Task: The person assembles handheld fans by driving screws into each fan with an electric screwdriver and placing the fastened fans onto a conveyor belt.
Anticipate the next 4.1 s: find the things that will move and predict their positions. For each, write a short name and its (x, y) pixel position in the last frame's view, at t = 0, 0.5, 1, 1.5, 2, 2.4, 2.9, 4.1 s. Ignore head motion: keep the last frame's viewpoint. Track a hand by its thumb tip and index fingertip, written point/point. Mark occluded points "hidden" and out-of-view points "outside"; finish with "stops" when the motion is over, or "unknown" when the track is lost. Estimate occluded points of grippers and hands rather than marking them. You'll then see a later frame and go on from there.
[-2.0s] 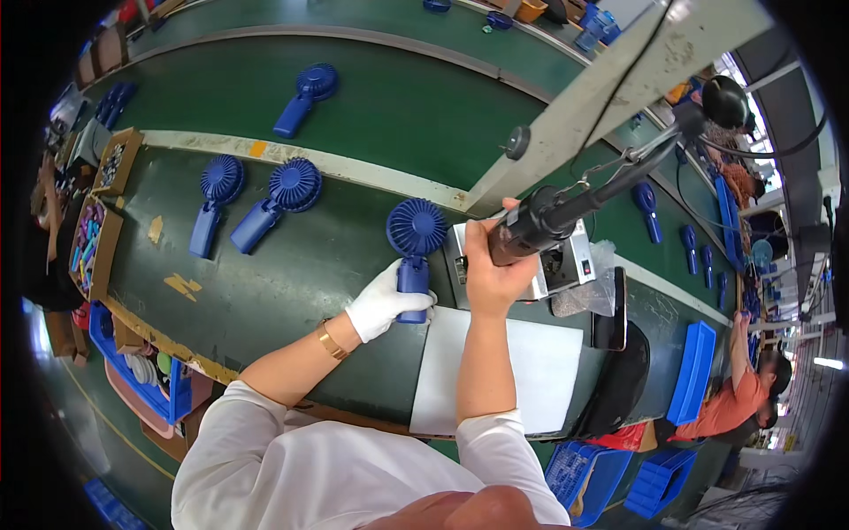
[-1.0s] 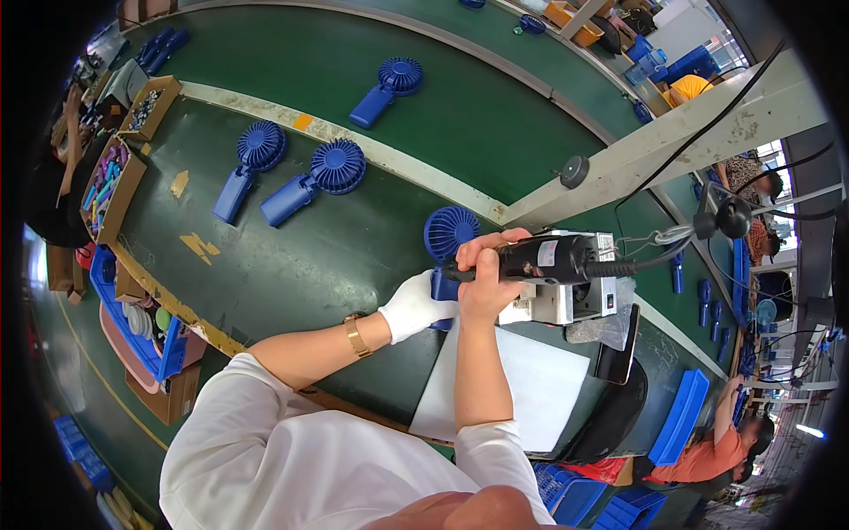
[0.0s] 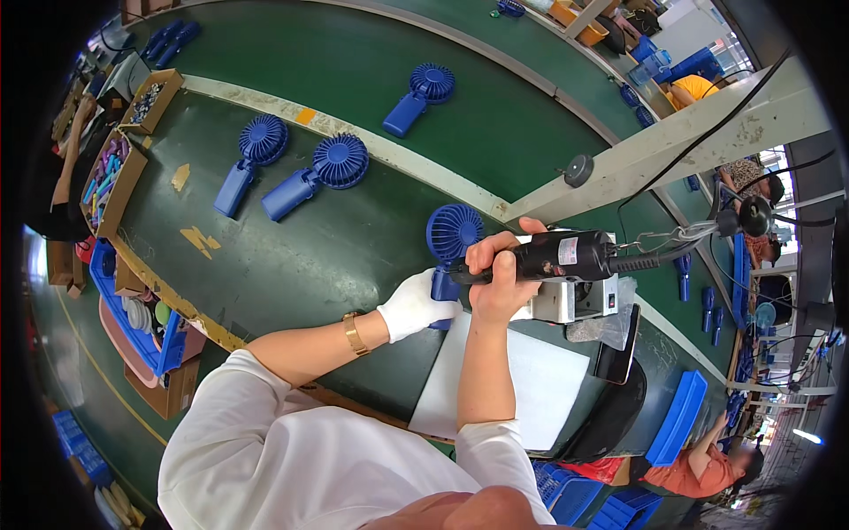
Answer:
black electric screwdriver: (549, 257) (532, 258) (538, 261) (549, 267) (539, 259) (528, 256) (568, 252) (550, 255)
blue handheld fan: (451, 257) (450, 257) (441, 256) (440, 254) (437, 255) (445, 254) (514, 99) (514, 99)
blue handheld fan: (422, 95) (422, 95) (422, 95) (422, 95) (422, 95) (422, 95) (422, 95) (462, 251)
left hand: (460, 307)/(449, 291) (459, 306)/(450, 289) (438, 265)/(452, 272) (456, 290)/(454, 280) (455, 290)/(453, 280) (455, 287)/(452, 276) (503, 163)/(480, 137) (456, 282)/(456, 273)
right hand: (501, 252)/(524, 219) (479, 248)/(506, 223) (489, 251)/(516, 221) (495, 260)/(527, 224) (486, 253)/(513, 225) (470, 245)/(498, 223) (499, 249)/(546, 229) (519, 278)/(523, 221)

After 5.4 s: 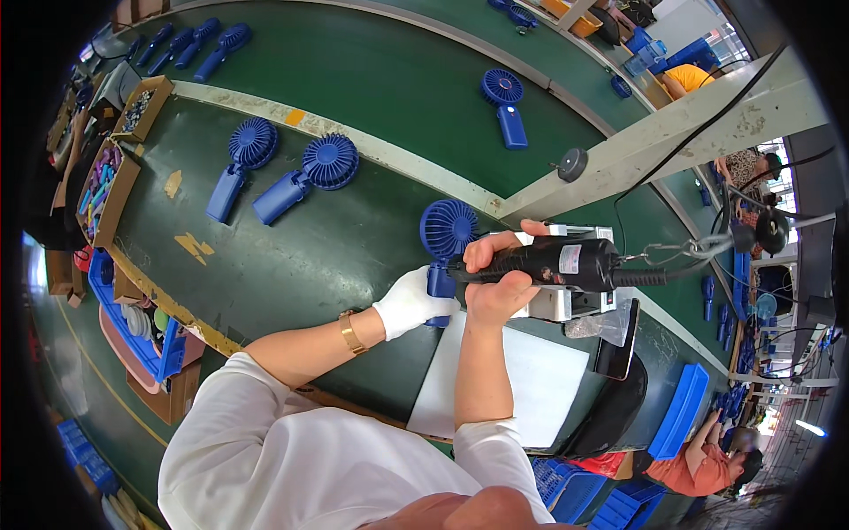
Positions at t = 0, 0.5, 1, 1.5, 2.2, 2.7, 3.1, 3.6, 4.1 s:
black electric screwdriver: (550, 261) (520, 258) (577, 271) (567, 257) (517, 264) (487, 268) (538, 277) (565, 257) (548, 262)
blue handheld fan: (446, 254) (444, 254) (630, 207) stops
blue handheld fan: (312, 175) (312, 175) (312, 175) (395, 227) (441, 252) (436, 253) (441, 257) stops
left hand: (457, 305)/(452, 289) (458, 302)/(449, 284) (410, 168)/(393, 130) (404, 245)/(397, 215) (446, 285)/(446, 270) (434, 282)/(440, 266) (444, 286)/(443, 276) (457, 303)/(451, 283) (456, 306)/(449, 290)
right hand: (521, 286)/(525, 219) (488, 281)/(495, 224) (532, 260)/(572, 232) (543, 271)/(547, 219) unknown

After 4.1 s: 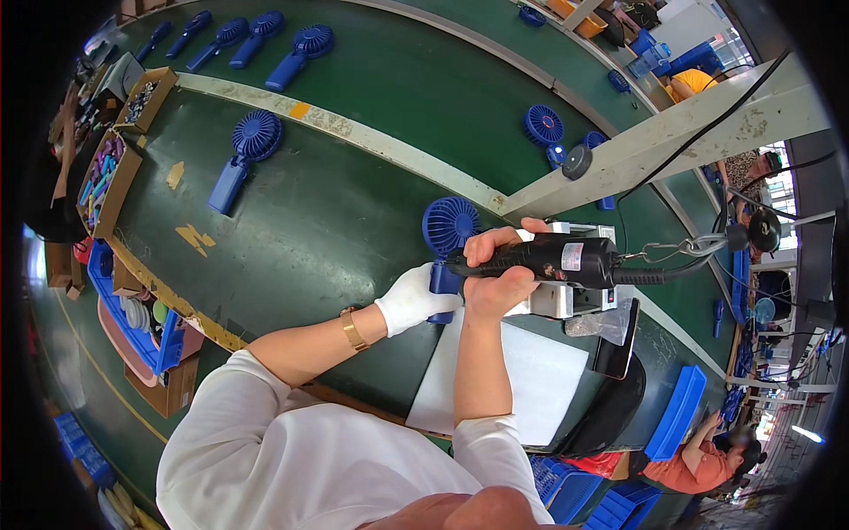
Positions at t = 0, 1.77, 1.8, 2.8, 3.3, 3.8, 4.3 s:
black electric screwdriver: (552, 258) (558, 249) (561, 248) (562, 248) (529, 252) (501, 253) (568, 256)
blue handheld fan: (447, 253) (532, 125) stops
blue handheld fan: (302, 53) (348, 61) (350, 62) (466, 253) (458, 248) (479, 261) (470, 251)
left hand: (458, 302)/(451, 286) (342, 78)/(336, 67) (344, 79)/(336, 67) (450, 277)/(450, 269) (442, 273)/(445, 265) (440, 270)/(447, 258) (456, 297)/(451, 273)
right hand: (524, 282)/(526, 216) (492, 252)/(542, 221) (491, 252)/(542, 219) (537, 268)/(534, 211) (476, 272)/(494, 220) (436, 261)/(480, 224) (514, 255)/(547, 223)

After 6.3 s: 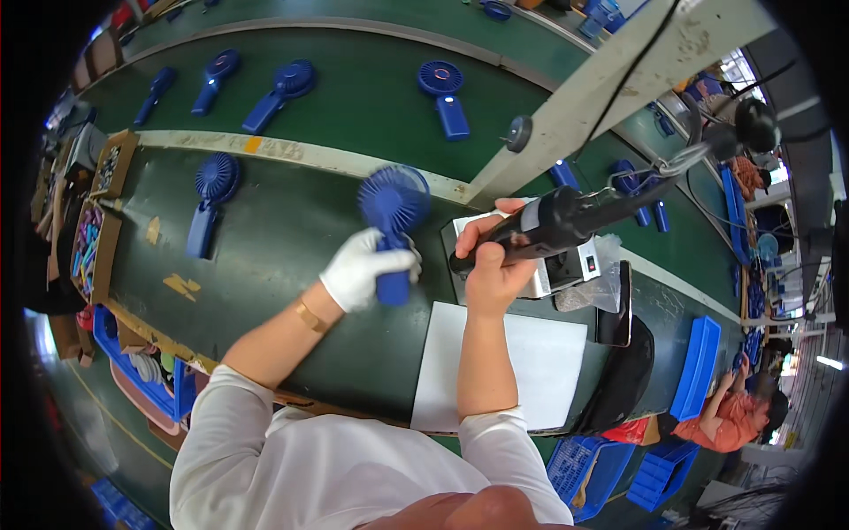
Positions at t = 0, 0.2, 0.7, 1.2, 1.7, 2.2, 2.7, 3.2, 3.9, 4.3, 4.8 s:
black electric screwdriver: (531, 228) (526, 232) (502, 233) (518, 248) (546, 234) (564, 250) (519, 233) (506, 246) (455, 253) (539, 233) (511, 243)
blue handheld fan: (394, 228) (397, 236) (404, 254) (406, 256) (382, 254) (384, 254) (379, 255) (379, 254) (397, 257) (386, 252) (392, 251)
right hand: (481, 242)/(500, 202) (497, 258)/(491, 198) (453, 267)/(458, 207) (472, 281)/(473, 206) (507, 239)/(521, 207) (510, 238)/(538, 208) (492, 257)/(488, 199) (469, 276)/(471, 205) (406, 269)/(424, 234) (488, 238)/(519, 204) (480, 271)/(478, 203)

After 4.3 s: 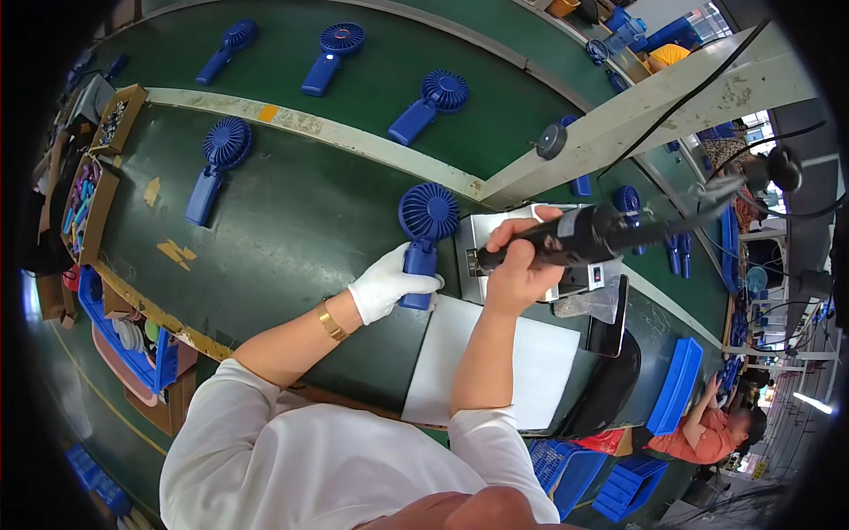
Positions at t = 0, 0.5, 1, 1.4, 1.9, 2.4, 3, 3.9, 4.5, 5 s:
black electric screwdriver: (560, 240) (536, 246) (508, 242) (565, 251) (548, 232) (538, 236) (454, 248) (544, 239) (506, 243) (606, 291)
blue handheld fan: (424, 240) (430, 242) (426, 239) (428, 89) (546, 141) stops
blue handheld fan: (432, 103) (432, 103) (432, 103) (432, 103) (455, 159) (418, 239) (418, 241) (426, 239) (423, 239) (438, 107)
left hand: (436, 283)/(434, 262) (440, 288)/(432, 275) (439, 285)/(430, 268) (466, 137)/(444, 112) (452, 197)/(445, 183) (427, 268)/(428, 258) (417, 263)/(418, 253) (439, 288)/(431, 270) (438, 284)/(425, 269) (440, 183)/(428, 146)
right hand: (511, 239)/(543, 209) (508, 270)/(505, 203) (475, 264)/(483, 208) (504, 244)/(552, 213) (520, 243)/(531, 194) (520, 262)/(513, 194) (394, 259)/(430, 220) (513, 262)/(514, 200) (471, 268)/(479, 202) (585, 316)/(594, 242)

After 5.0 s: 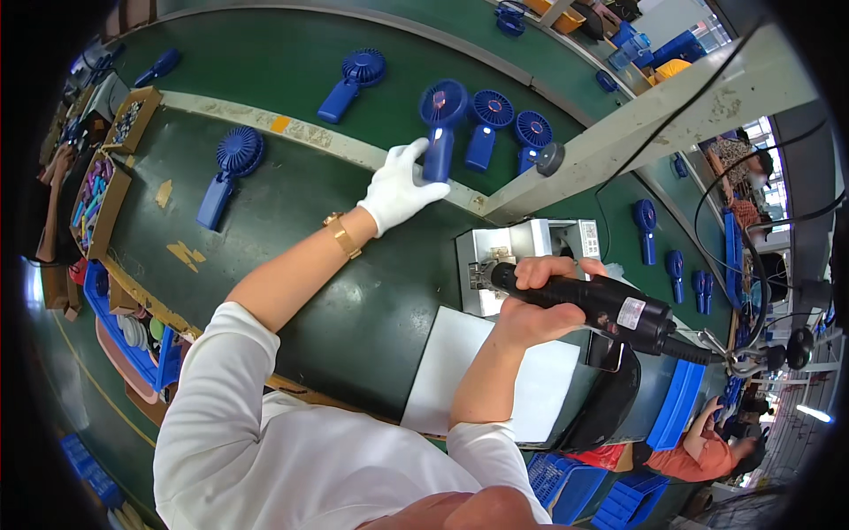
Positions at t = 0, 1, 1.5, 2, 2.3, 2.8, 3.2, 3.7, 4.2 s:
black electric screwdriver: (597, 303) (604, 309) (514, 227) (496, 217) (480, 210) (540, 250) (519, 248) (488, 257) (547, 252)
blue handheld fan: (440, 126) (541, 128) stops
blue handheld fan: (353, 82) (353, 82) (372, 87) (382, 96) (364, 217) (416, 255) (422, 256) (421, 258) (427, 254)
left hand: (441, 199)/(430, 163) (519, 227)/(528, 225) (402, 141)/(403, 125) (392, 135)/(394, 126) (406, 249)/(412, 235) (425, 282)/(425, 271) (428, 281)/(428, 272) (428, 280)/(427, 273) (439, 302)/(436, 279)
right hand: (574, 327)/(586, 256) (568, 321)/(583, 258) (474, 251)/(545, 219) (440, 252)/(512, 195) (441, 235)/(500, 205) (519, 277)/(510, 214) (468, 276)/(477, 218) (432, 275)/(464, 227) (508, 263)/(522, 217)

